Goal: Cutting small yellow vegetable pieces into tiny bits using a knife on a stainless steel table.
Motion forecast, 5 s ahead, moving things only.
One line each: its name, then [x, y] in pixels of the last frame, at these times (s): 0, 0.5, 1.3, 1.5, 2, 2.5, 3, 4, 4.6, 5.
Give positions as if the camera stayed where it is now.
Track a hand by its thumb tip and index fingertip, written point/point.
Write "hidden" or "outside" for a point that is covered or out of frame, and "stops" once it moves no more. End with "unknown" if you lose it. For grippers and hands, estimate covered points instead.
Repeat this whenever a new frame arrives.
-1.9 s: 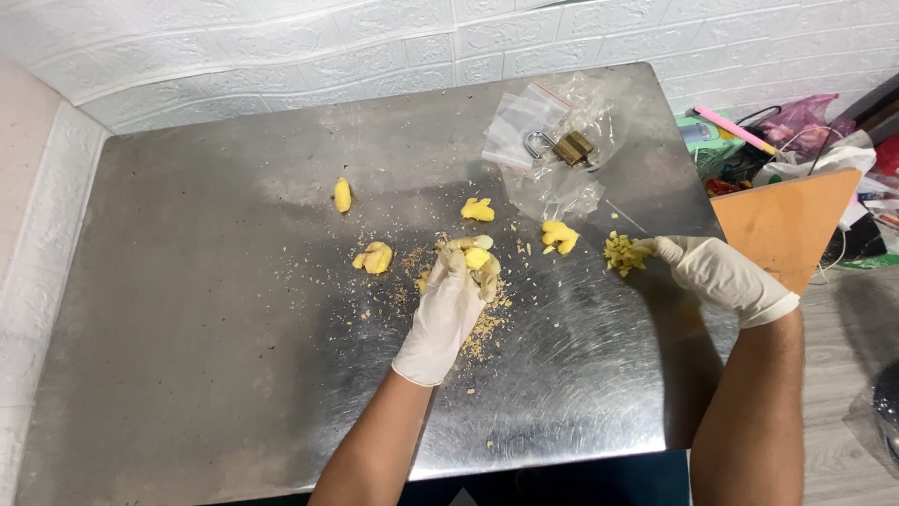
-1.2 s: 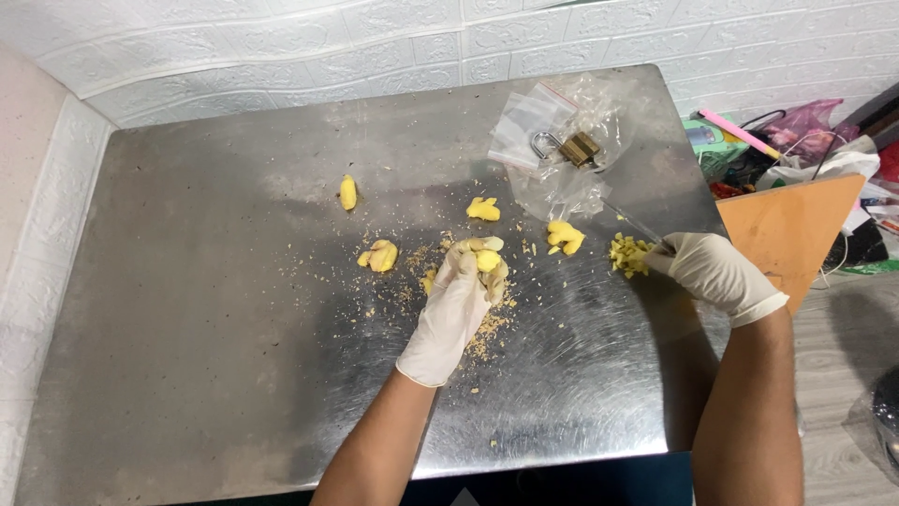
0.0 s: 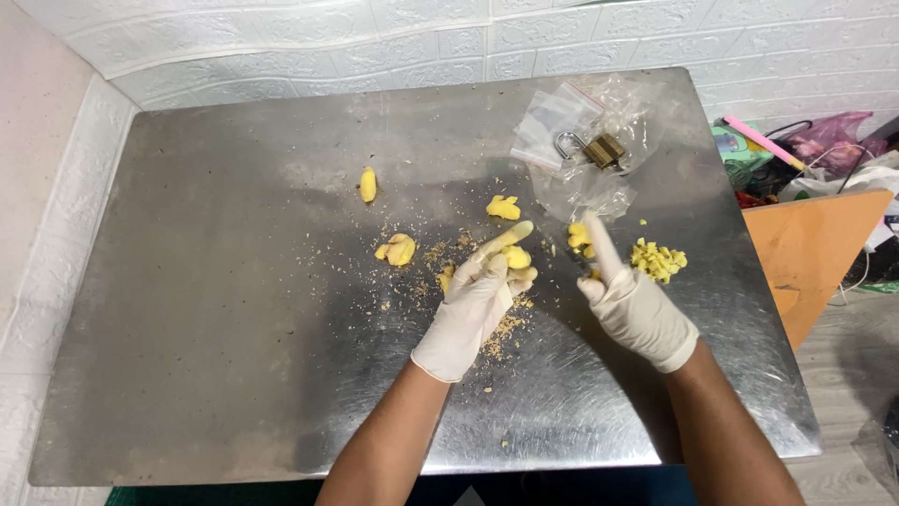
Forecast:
small knife with orange handle: [576, 260] [514, 291] [511, 283] [510, 280] [515, 270] [525, 266] [536, 267] [654, 236] [588, 260] [531, 281]
peeled yellow ginger piece: [515, 259] [524, 271] [517, 273] [515, 273] [516, 272] [518, 270] [525, 266] [503, 257] [518, 261] [534, 268]
left hand: [507, 252]/[520, 231] [511, 259]/[529, 253] [522, 266]/[527, 261] [521, 265]/[525, 265] [518, 268]/[519, 268] [525, 269]/[520, 261] [523, 267]/[525, 251] [492, 254]/[509, 231] [506, 261]/[523, 245] [531, 274]/[535, 256]
right hand: [575, 278]/[586, 204] [538, 315]/[531, 249] [536, 302]/[519, 262] [537, 301]/[521, 267] [537, 293]/[523, 259] [543, 285]/[529, 249] [542, 282]/[530, 244] [686, 268]/[666, 241] [614, 254]/[634, 194] [554, 303]/[547, 248]

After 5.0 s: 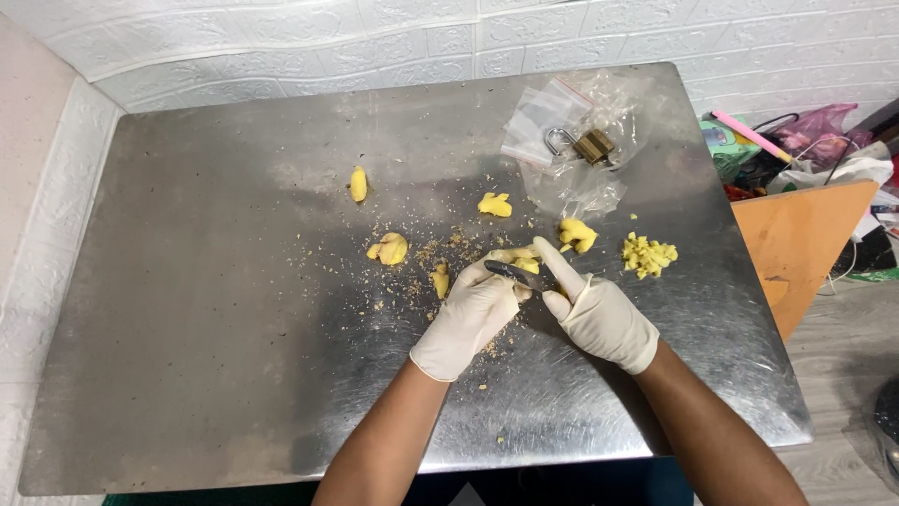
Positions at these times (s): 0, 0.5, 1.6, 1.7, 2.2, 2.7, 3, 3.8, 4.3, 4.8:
small knife with orange handle: [523, 278] [524, 280] [525, 286] [525, 286] [518, 288] [516, 284] [511, 282] [528, 270] [613, 216] [645, 238]
peeled yellow ginger piece: [525, 266] [522, 265] [523, 267] [527, 270] [521, 277] [516, 277] [512, 276] [519, 277] [506, 256] [491, 249]
left hand: [523, 272]/[526, 254] [527, 271]/[526, 259] [526, 270]/[530, 252] [522, 267]/[532, 254] [506, 275]/[526, 285] [497, 268]/[511, 277] [510, 275]/[520, 261] [518, 281]/[518, 277] [506, 258]/[512, 230] [482, 253]/[496, 229]
right hand: [547, 300]/[538, 245] [548, 298]/[532, 257] [548, 302]/[536, 252] [549, 305]/[536, 258] [544, 304]/[527, 265] [531, 302]/[516, 266] [528, 300]/[517, 264] [539, 290]/[530, 260] [627, 246]/[610, 206] [694, 267]/[664, 243]

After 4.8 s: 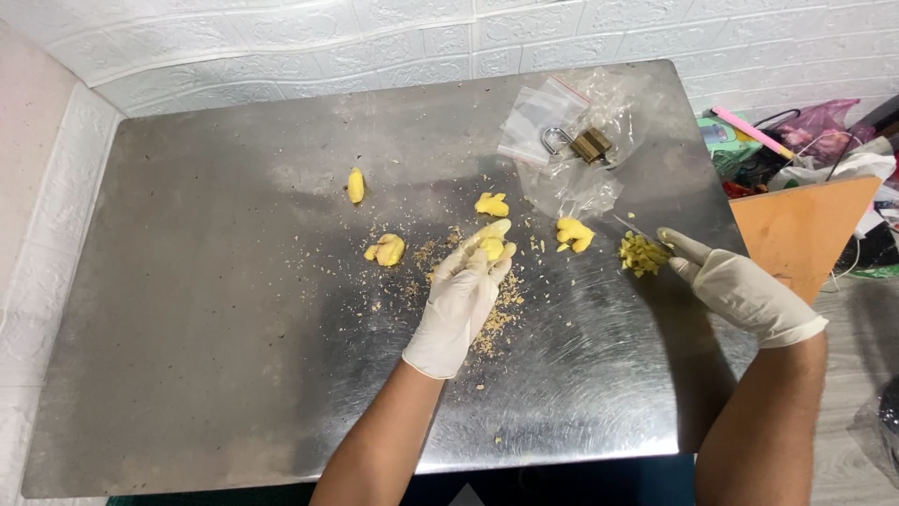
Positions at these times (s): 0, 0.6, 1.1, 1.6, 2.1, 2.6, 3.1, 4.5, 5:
small knife with orange handle: [646, 236] [648, 234] [653, 229] [649, 228] [582, 258] [511, 289] [519, 287] [524, 287] [518, 282]
peeled yellow ginger piece: [490, 249] [492, 250] [498, 252] [502, 257] [503, 262] [519, 274] [518, 276] [527, 270] [525, 273]
left hand: [481, 252]/[495, 228] [484, 253]/[497, 230] [489, 255]/[503, 233] [494, 258]/[504, 239] [489, 246]/[514, 239] [515, 252]/[526, 253] [531, 275]/[526, 252] [534, 278]/[527, 253] [529, 279]/[520, 268]
right hand: [696, 265]/[665, 240] [667, 264]/[663, 251] [668, 257]/[668, 240] [668, 259]/[667, 225] [581, 274]/[591, 205] [532, 315]/[528, 258] [536, 306]/[526, 265] [543, 306]/[532, 251] [540, 302]/[528, 257]

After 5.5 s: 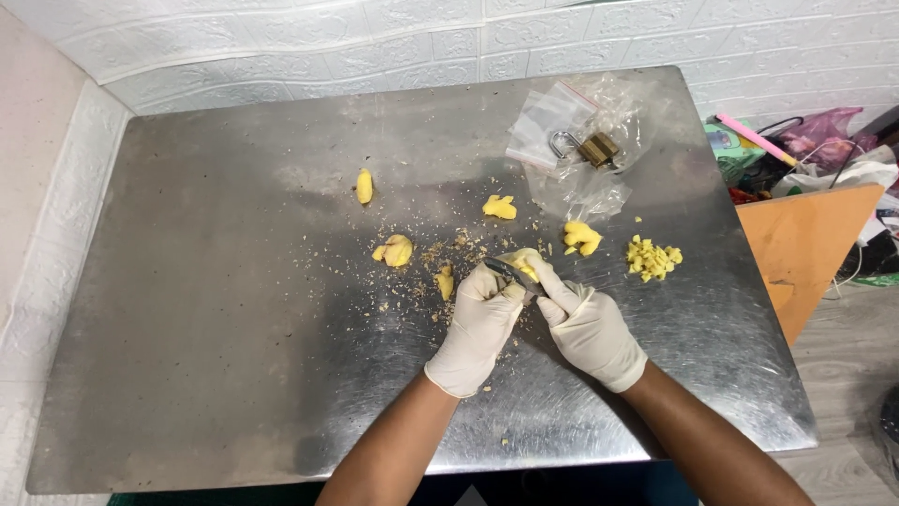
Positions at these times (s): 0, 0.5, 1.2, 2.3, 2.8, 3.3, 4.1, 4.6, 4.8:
small knife with orange handle: [520, 278] [525, 271] [527, 273] [524, 277] [538, 268] [562, 229] [648, 233] [651, 241] [655, 239]
left hand: [530, 278]/[525, 269] [526, 268]/[524, 264] [526, 265]/[531, 264] [524, 280]/[527, 278] [538, 277]/[529, 269] [523, 269]/[521, 248] [510, 262]/[513, 251] stops
right hand: [541, 300]/[533, 265] [540, 293]/[532, 256] [542, 292]/[534, 265] [548, 296]/[536, 270] [545, 283]/[531, 253] [578, 270]/[563, 241] [672, 256]/[660, 239] [658, 267]/[646, 254] [666, 261]/[660, 260]

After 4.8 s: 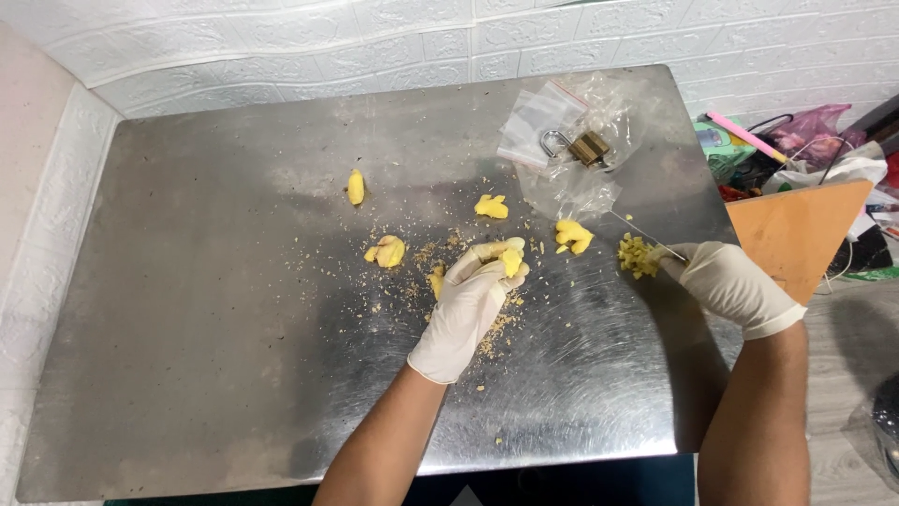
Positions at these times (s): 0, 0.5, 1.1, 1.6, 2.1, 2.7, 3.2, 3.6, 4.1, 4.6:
small knife with orange handle: [648, 236] [660, 219] [560, 240] [521, 284] [516, 288] [511, 282] [509, 274] [509, 270] [517, 261] [622, 231]
left hand: [505, 264]/[509, 250] [508, 264]/[514, 245] [496, 248]/[519, 249] [507, 257]/[515, 256] [526, 272]/[518, 257] [521, 274]/[515, 258] [521, 278]/[512, 268] [521, 277]/[511, 270] [516, 259]/[516, 250] [488, 254]/[500, 245]
right hand: [659, 258]/[652, 257] [662, 249]/[664, 228] [571, 282]/[587, 203] [548, 304]/[547, 241] [544, 307]/[531, 253] [540, 302]/[526, 257] [535, 297]/[522, 263] [525, 292]/[515, 258] [532, 280]/[519, 246] [651, 255]/[635, 226]

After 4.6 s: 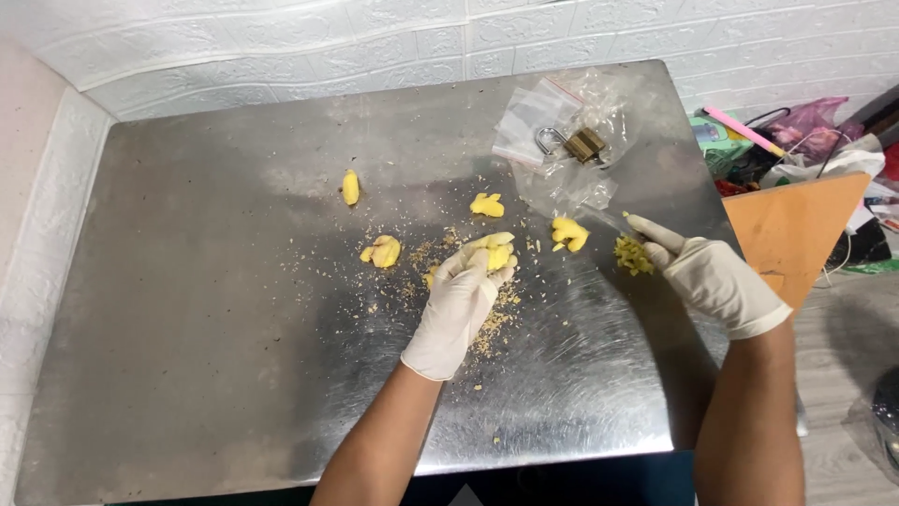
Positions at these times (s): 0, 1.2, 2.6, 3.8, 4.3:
small knife with orange handle: [621, 229] [510, 289] [498, 280] [504, 286] [514, 276]
peeled yellow ginger piece: [497, 256] [508, 272] [501, 292] [498, 295] [511, 287]
left hand: [486, 253]/[498, 244] [493, 249]/[520, 272] [482, 272]/[492, 287] [510, 258]/[500, 296] [515, 272]/[516, 288]
right hand: [650, 253]/[634, 224] [535, 316]/[527, 253] [514, 304]/[502, 273] [518, 305]/[505, 282] [525, 291]/[509, 269]

